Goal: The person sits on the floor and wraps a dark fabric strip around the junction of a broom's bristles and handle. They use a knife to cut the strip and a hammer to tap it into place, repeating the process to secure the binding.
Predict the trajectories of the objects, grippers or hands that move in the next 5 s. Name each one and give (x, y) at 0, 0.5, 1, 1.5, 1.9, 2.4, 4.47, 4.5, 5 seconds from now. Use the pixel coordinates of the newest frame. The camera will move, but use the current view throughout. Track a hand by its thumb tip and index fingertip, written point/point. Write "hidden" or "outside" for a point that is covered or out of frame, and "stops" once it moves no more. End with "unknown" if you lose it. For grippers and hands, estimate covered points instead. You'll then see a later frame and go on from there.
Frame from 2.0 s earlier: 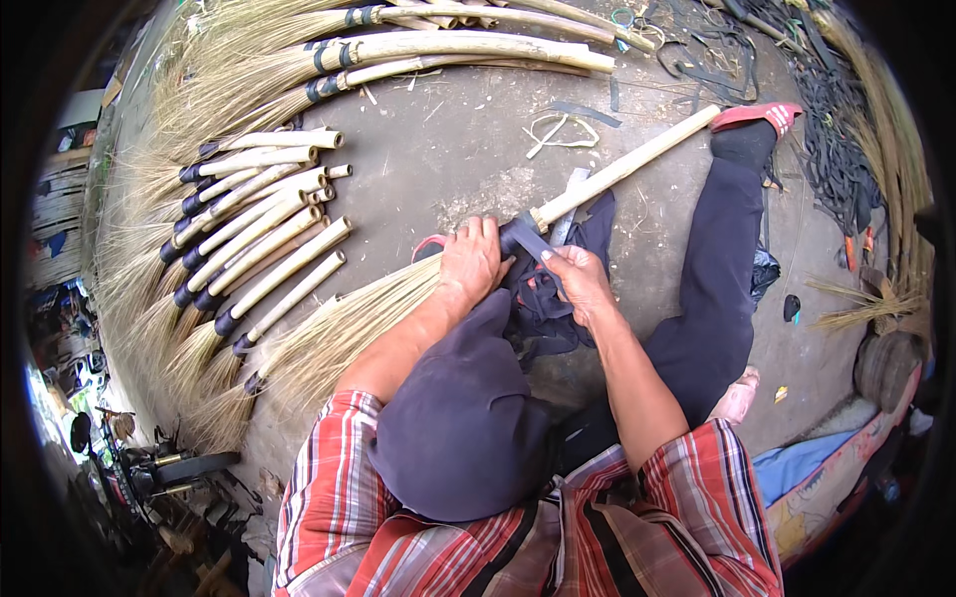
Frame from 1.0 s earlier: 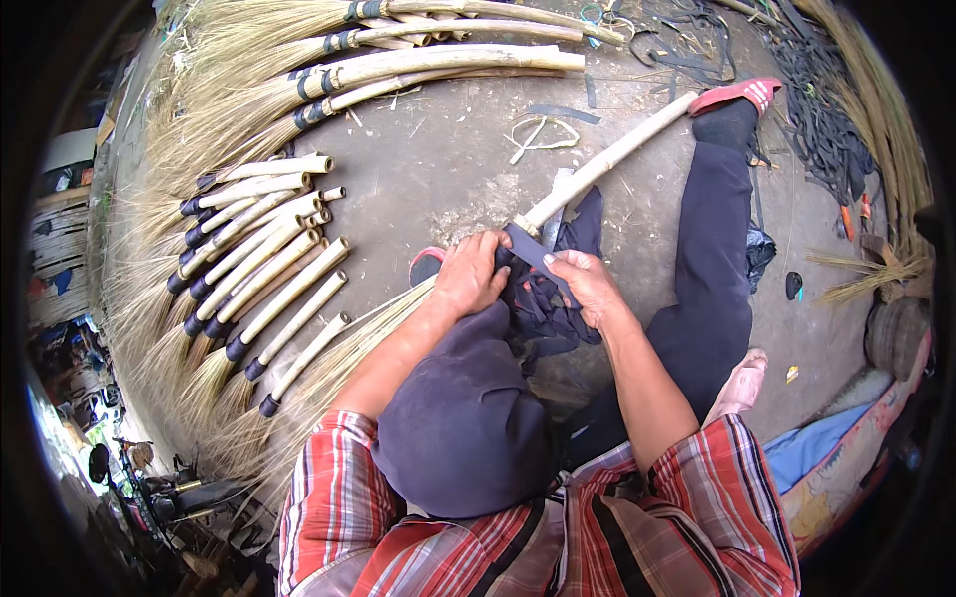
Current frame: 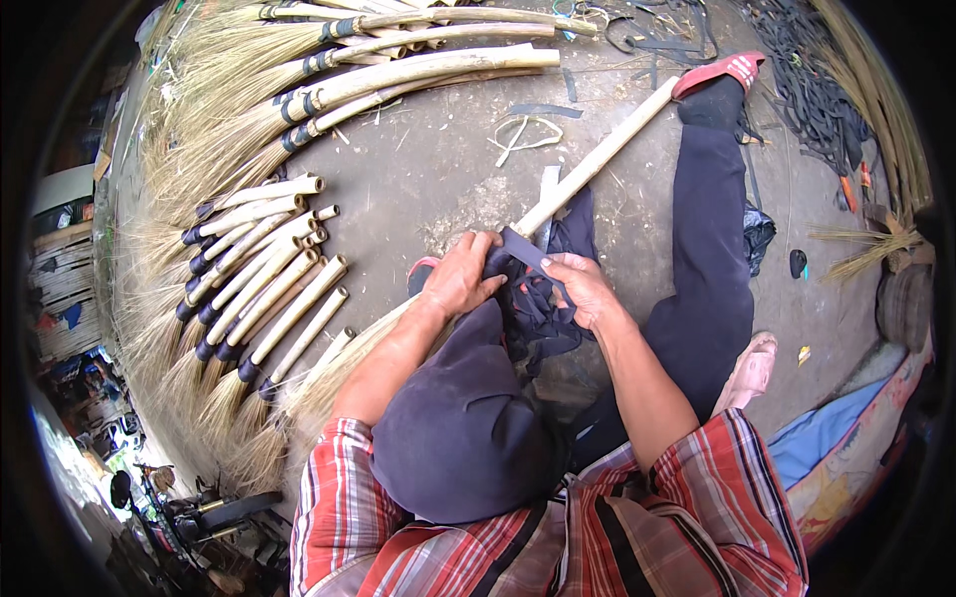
dark fabric binding strip: (523, 251) (517, 256) (523, 251) (510, 254) (509, 241) (508, 251) (500, 255) (499, 258) (489, 253)
left hand: (500, 277)/(496, 241) (512, 275)/(499, 251) (503, 268)/(498, 237) (510, 276)/(508, 260) (502, 261)/(475, 239) (513, 267)/(496, 256) (492, 284)/(478, 263) (494, 287)/(484, 270) (499, 269)/(478, 242)
right hand: (541, 260)/(539, 263) (529, 262)/(531, 268) (541, 257)/(540, 262) (531, 250)/(532, 255) (532, 253)/(531, 258) (524, 250)/(525, 260) (511, 266)/(509, 275) (514, 266)/(512, 275) (505, 251)/(503, 263)

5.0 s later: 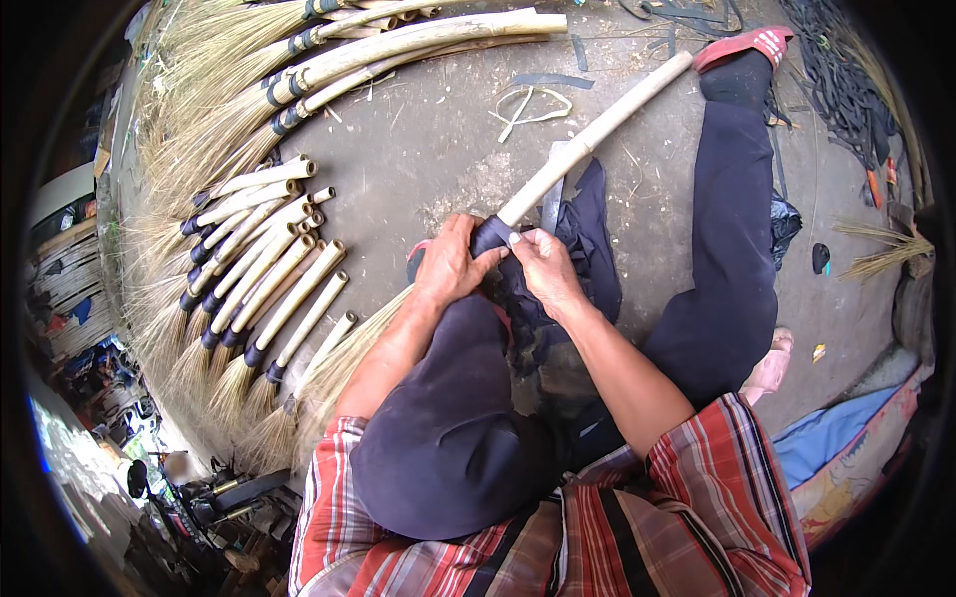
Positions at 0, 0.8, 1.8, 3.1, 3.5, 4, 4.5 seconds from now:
large knife with red handle: (550, 209) (550, 209) (550, 209) (554, 203) (564, 219) (567, 224) (520, 228)
left hand: (502, 254)/(480, 224) (507, 247)/(489, 226) (492, 230)/(475, 219) stops
right hand: (509, 234)/(507, 246) (514, 240)/(517, 247) (669, 157)/(684, 160) (539, 229)/(566, 215) (544, 243)/(579, 233) (556, 261)/(566, 263) (513, 273)/(540, 270)

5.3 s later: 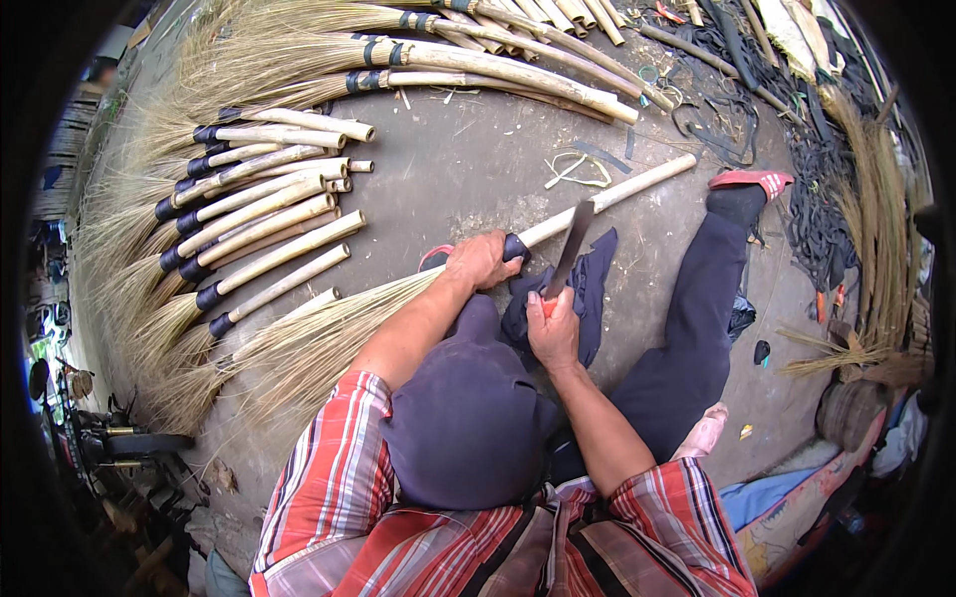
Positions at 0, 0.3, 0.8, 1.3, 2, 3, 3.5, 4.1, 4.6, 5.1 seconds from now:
large knife with red handle: (566, 261) (566, 257) (543, 251) (528, 267) (638, 291) stops
left hand: (517, 264)/(498, 244) (518, 263)/(499, 243) (514, 266)/(498, 244) (508, 269)/(495, 242) (515, 281)/(511, 257) (512, 278)/(489, 265) (504, 275)/(483, 235) (493, 272)/(480, 249) (511, 276)/(487, 249) (512, 272)/(498, 257)
right hand: (528, 294)/(546, 299) (529, 294)/(549, 301) (531, 292)/(552, 295) (521, 302)/(542, 307) (540, 271)/(527, 274) (536, 297)/(532, 307) (510, 287)/(509, 295) (508, 285)/(509, 289) (520, 286)/(520, 295) (518, 270)/(517, 280)

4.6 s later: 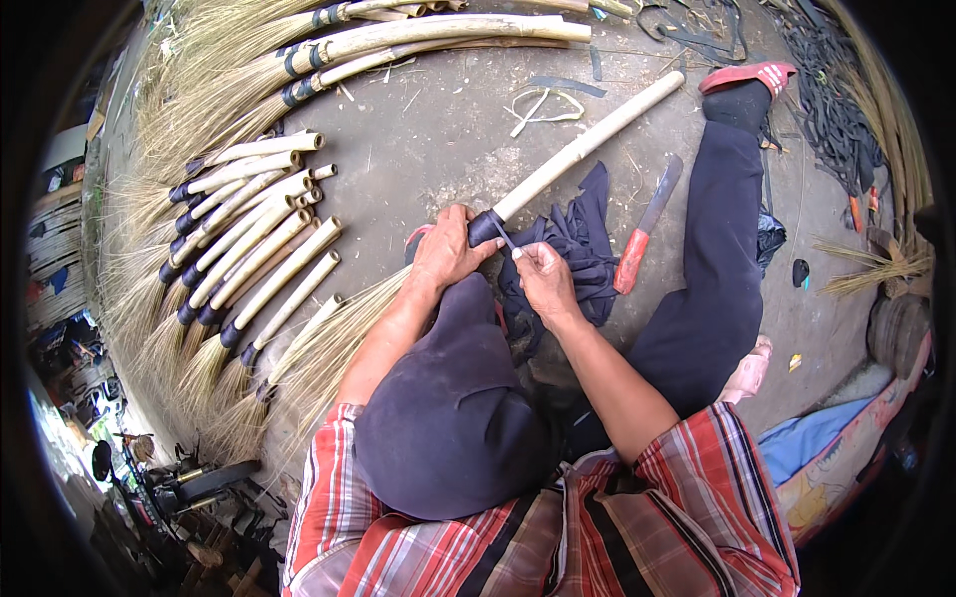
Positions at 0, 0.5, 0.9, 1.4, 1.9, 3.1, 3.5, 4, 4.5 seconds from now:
left hand: (498, 241)/(469, 218) (498, 237)/(483, 223) (495, 233)/(477, 219) (501, 219)/(481, 213) (498, 221)/(480, 210) (499, 221)/(479, 213) (502, 220)/(484, 208) (504, 219)/(486, 208) (507, 220)/(488, 201)
right hand: (513, 249)/(515, 258) (507, 232)/(509, 242) (502, 220)/(504, 227) (506, 224)/(509, 227) (784, 231)/(777, 233) (739, 227)/(735, 227) (743, 232)/(746, 229) (780, 216)/(782, 221) (516, 211)/(524, 209)

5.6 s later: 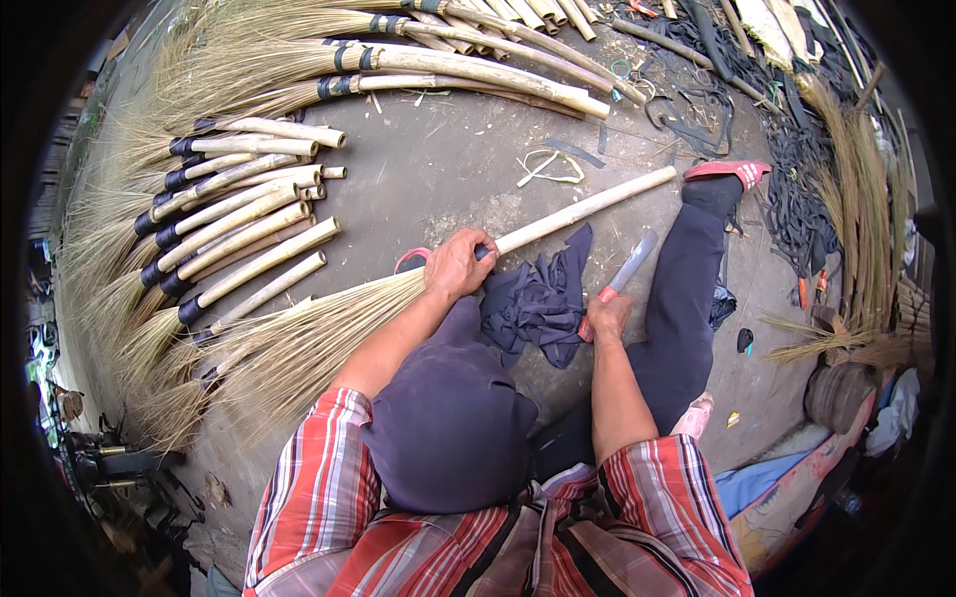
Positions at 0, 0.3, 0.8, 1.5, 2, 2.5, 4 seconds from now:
large knife with red handle: (617, 284) (600, 253) (539, 255) (514, 254) (502, 274) (503, 272) (578, 266)
left hand: (493, 257)/(489, 251) (492, 257)/(486, 250) (490, 256)/(483, 251) (486, 272)/(469, 252) (485, 271)/(468, 251) (486, 270)/(469, 251) (459, 290)/(449, 251)
right hand: (596, 288)/(612, 297) (571, 277)/(577, 288) (511, 295)/(523, 298) (503, 300)/(524, 303) (501, 312)/(523, 314) (503, 311)/(524, 315) (696, 298)/(694, 301)

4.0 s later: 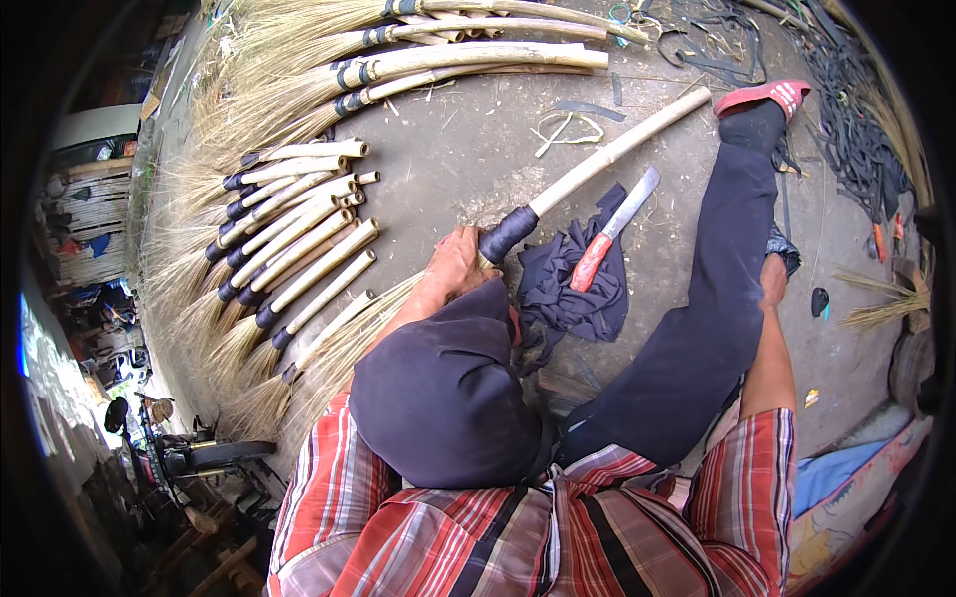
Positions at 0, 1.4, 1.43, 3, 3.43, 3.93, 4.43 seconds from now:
dark fabric binding strip: (509, 233) (510, 219) (512, 219) (518, 216) stops
large knife with red handle: (612, 230) (612, 230) (612, 230) (520, 248) (515, 255) (522, 241) (523, 258)
left hand: (494, 269)/(482, 232) (497, 243)/(496, 238) (496, 240)/(494, 237) (508, 236)/(498, 223) (504, 257)/(488, 236) stops
right hand: (764, 255)/(763, 259) (510, 237)/(512, 246) (514, 236)/(518, 244) (525, 281)/(554, 277) (523, 280)/(554, 276) (529, 283)/(558, 284) (536, 295)/(563, 292)

